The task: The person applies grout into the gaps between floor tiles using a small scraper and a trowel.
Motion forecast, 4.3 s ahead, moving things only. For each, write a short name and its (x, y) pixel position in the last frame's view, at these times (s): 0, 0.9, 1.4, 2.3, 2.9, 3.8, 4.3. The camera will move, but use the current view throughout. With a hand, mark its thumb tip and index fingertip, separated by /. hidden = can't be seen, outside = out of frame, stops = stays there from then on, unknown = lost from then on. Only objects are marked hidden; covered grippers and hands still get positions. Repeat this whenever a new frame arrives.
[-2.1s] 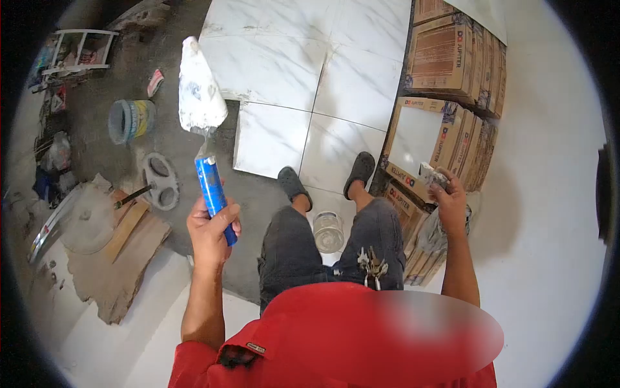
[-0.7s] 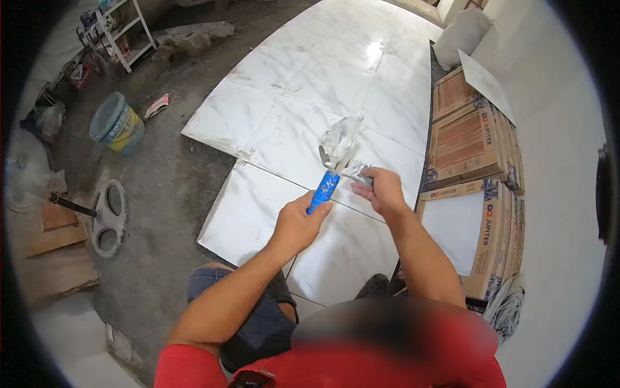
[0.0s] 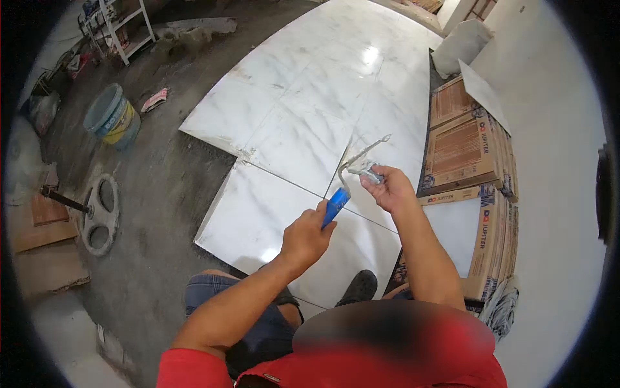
blue-handled trowel: (345, 191) (302, 172) (288, 133) (278, 133) stops
small grout scraper: (366, 170) (345, 154) (349, 146) (342, 156) (336, 171) (344, 159) (351, 150)
left hand: (332, 224)/(324, 205) (293, 196)/(287, 179) (293, 156)/(276, 151) (281, 157)/(265, 152) (276, 164)/(261, 158) (280, 161)/(265, 157) (280, 157)/(266, 155)
right hand: (376, 167)/(372, 167) (354, 157)/(347, 157) (352, 150)/(352, 145) (346, 160)/(344, 159) (342, 186)/(338, 177) (348, 168)/(346, 164) (355, 153)/(354, 151)

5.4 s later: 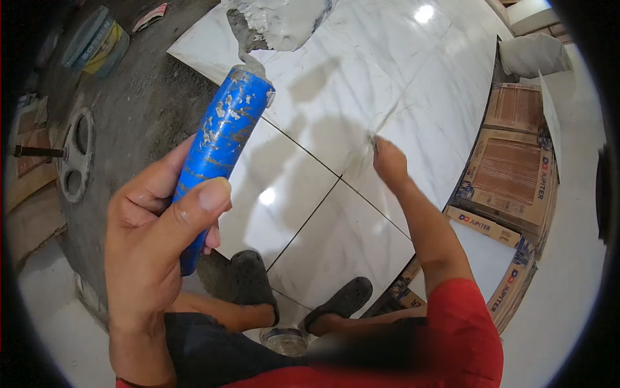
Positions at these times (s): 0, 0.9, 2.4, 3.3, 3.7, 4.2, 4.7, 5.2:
blue-handled trowel: (251, 78) (233, 70) (188, 61) (214, 58) (206, 52) (175, 56) (170, 71) (166, 66)
small grout scraper: (374, 141) (329, 193) (319, 152) (388, 116) (366, 163) (336, 170) (335, 158) (345, 176)
left hand: (216, 180)/(208, 138) (196, 175)/(201, 137) (155, 144)/(175, 128) (190, 112)/(191, 117) (178, 118)/(189, 115) (144, 132)/(171, 127) (150, 138)/(171, 147) (153, 129)/(170, 144)
right hand: (379, 148)/(375, 141) (330, 207)/(331, 200) (315, 154)/(324, 153) (393, 119)/(394, 117) (368, 170)/(368, 166) (334, 172)/(337, 171) (337, 167)/(337, 162) (339, 178)/(349, 180)

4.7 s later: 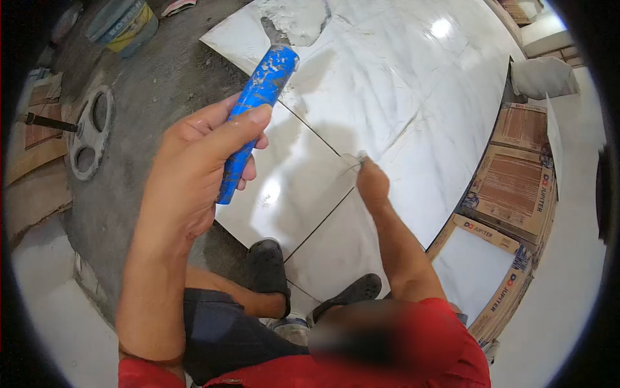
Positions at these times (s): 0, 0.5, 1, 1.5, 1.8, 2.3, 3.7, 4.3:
blue-handled trowel: (284, 52) (283, 48) (270, 68) (341, 114) (368, 132) (343, 139) (299, 79) (287, 71)
small grout scraper: (361, 158) (369, 175) (352, 109) (454, 50) (435, 70) (359, 134) (345, 143) (326, 144)
left hand: (258, 106)/(264, 120) (264, 98)/(266, 117) (255, 115)/(259, 126) (318, 176)/(314, 171) (344, 193)/(332, 174) (334, 182)/(322, 187) (293, 131)/(287, 132) (277, 123)/(274, 121)
right hand: (363, 167)/(363, 162) (362, 177)/(371, 180) (351, 116)/(355, 113) (460, 61)/(464, 45) (434, 80)/(440, 66) (366, 140)/(368, 123) (354, 148)/(351, 142) (329, 161)/(327, 155)

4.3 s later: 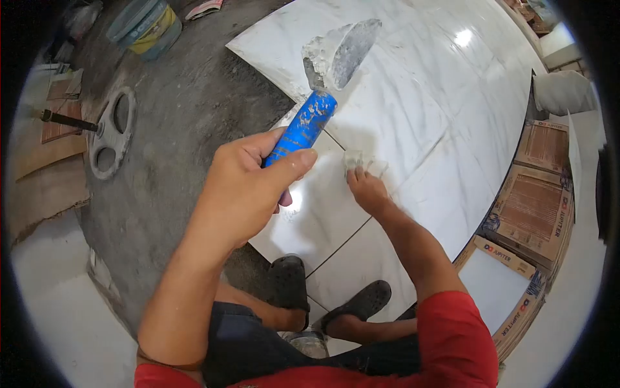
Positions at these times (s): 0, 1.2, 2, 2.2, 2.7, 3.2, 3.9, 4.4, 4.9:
blue-handled trowel: (324, 97) (297, 85) (295, 84) (283, 79) (292, 82) (279, 71) (282, 64) (265, 62) (267, 59)
small grout scraper: (354, 162) (391, 169) (332, 146) (347, 164) (340, 148) (367, 150) (315, 125) (309, 109) (308, 107)
left hand: (313, 155)/(308, 149) (291, 141)/(290, 146) (287, 139)/(286, 136) (275, 136)/(275, 138) (282, 134)/(280, 133) (269, 124)/(269, 135) (271, 109)/(270, 119) (257, 109)/(257, 121) (258, 107)/(258, 118)
right hand: (356, 180)/(354, 173) (390, 173)/(394, 171) (334, 163)/(331, 154) (352, 172)/(350, 169) (354, 153)/(342, 153) (370, 154)/(365, 150) (318, 134)/(317, 132) (316, 117)/(316, 118) (313, 115)/(312, 113)

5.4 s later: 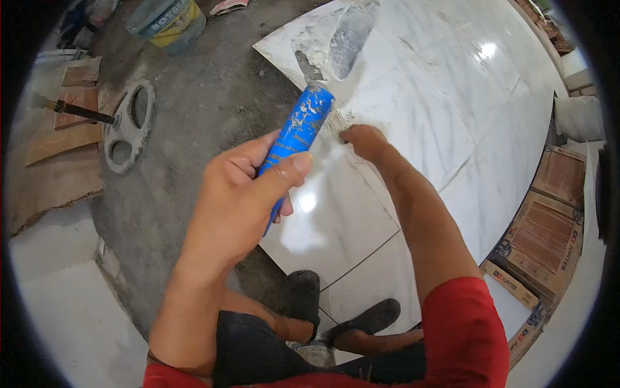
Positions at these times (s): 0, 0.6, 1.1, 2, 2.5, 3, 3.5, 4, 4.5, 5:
blue-handled trowel: (319, 91) (325, 121) (359, 131) (358, 134) (380, 156) (375, 151) (393, 165) (386, 159) (369, 144) (385, 150)
small grout scraper: (344, 137) (414, 229) (400, 195) (435, 243) (437, 255) (436, 263) (437, 275) (406, 211) (458, 279) (446, 288)
left hand: (306, 156)/(304, 165) (312, 182)/(303, 191) (340, 195)/(324, 192) (328, 206)/(313, 196) (352, 220)/(331, 209) (340, 217)/(325, 213) (362, 235)/(341, 232) (355, 229)/(340, 224) (337, 220)/(320, 217) (345, 235)/(327, 231)
right hand: (358, 143)/(341, 137) (424, 238)/(413, 235) (411, 202)/(401, 198) (441, 249)/(438, 242) (437, 269)/(438, 260) (436, 277)/(436, 270) (437, 286)/(437, 280) (412, 222)/(408, 218) (455, 291)/(453, 284) (442, 295)/(448, 291)

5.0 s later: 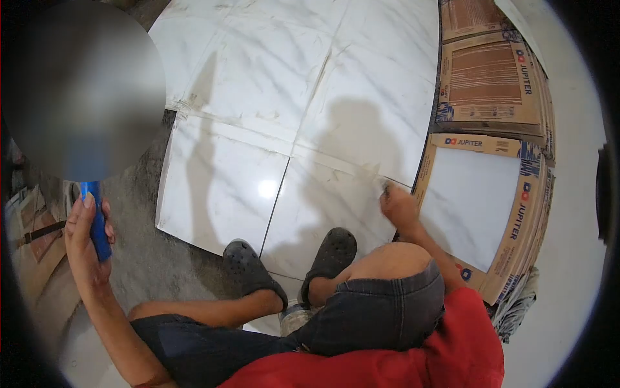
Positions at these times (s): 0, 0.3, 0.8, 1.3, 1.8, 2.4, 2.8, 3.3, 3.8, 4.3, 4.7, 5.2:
blue-handled trowel: (85, 138) (88, 138) (96, 142) (94, 143) (96, 145) (100, 147) (100, 153) (102, 154) (94, 144) (99, 147) (97, 148) (95, 155)
small grout scraper: (384, 187) (354, 164) (377, 185) (367, 169) (407, 187) (407, 182) (368, 160) (261, 142) (371, 181) (392, 193) (400, 175) (405, 182)
left hand: (88, 196)/(98, 200) (89, 196)/(98, 199) (92, 198)/(102, 197) (93, 199)/(103, 199) (93, 199)/(101, 198) (96, 203)/(105, 200) (99, 204)/(106, 202) (100, 200)/(110, 202) (97, 205)/(106, 205) (97, 204)/(106, 203) (96, 209)/(105, 208) (93, 210)/(103, 208)
right hand: (383, 197)/(388, 190) (348, 172)/(357, 170) (375, 196)/(378, 195) (361, 174)/(368, 173) (401, 196)/(407, 195) (403, 187)/(410, 188) (369, 168)/(375, 163) (276, 149)/(269, 147) (381, 196)/(378, 191) (391, 206)/(393, 196) (394, 181)/(400, 183) (395, 185)/(402, 186)

